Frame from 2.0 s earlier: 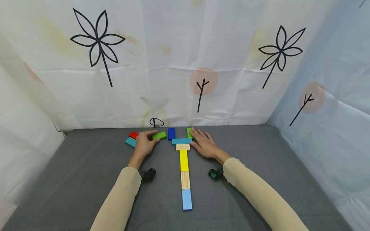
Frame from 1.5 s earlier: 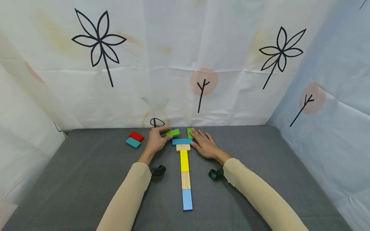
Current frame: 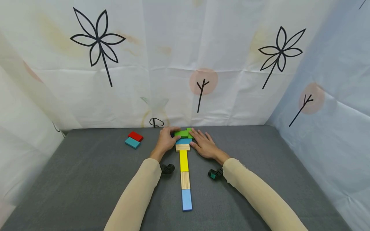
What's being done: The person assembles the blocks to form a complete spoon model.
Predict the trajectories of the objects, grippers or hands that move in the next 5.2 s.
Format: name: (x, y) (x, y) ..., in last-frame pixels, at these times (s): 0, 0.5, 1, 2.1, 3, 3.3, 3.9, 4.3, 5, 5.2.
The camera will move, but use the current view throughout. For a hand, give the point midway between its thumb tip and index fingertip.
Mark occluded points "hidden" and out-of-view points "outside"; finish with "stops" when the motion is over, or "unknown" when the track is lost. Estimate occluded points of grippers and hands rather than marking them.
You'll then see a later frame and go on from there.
left hand: (179, 133) (179, 133) (180, 134) (180, 134) (157, 131) (144, 131) (128, 134) (129, 140) (131, 147) (132, 148)

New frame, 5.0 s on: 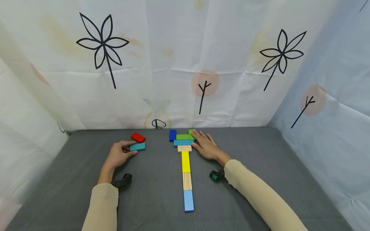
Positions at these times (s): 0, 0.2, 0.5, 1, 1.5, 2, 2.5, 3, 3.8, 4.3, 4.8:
short teal block: (138, 147) (138, 147) (138, 148) (145, 141) (162, 133) (179, 130) (183, 131) stops
left hand: (134, 148) (135, 148) (136, 148) (143, 143) (160, 134) (178, 130) (181, 130) (181, 131) (175, 134) (178, 137) (178, 138)

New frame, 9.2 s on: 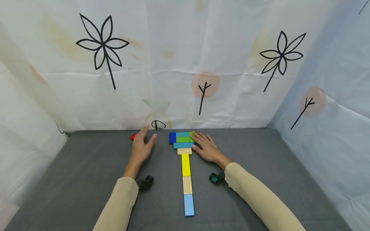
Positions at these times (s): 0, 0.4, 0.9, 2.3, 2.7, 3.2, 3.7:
red rectangular block: (134, 137) (138, 139) (140, 140) (176, 129) (181, 127) (182, 128) hidden
left hand: (150, 131) (135, 133) (136, 137) (174, 129) (179, 127) (180, 128) unknown

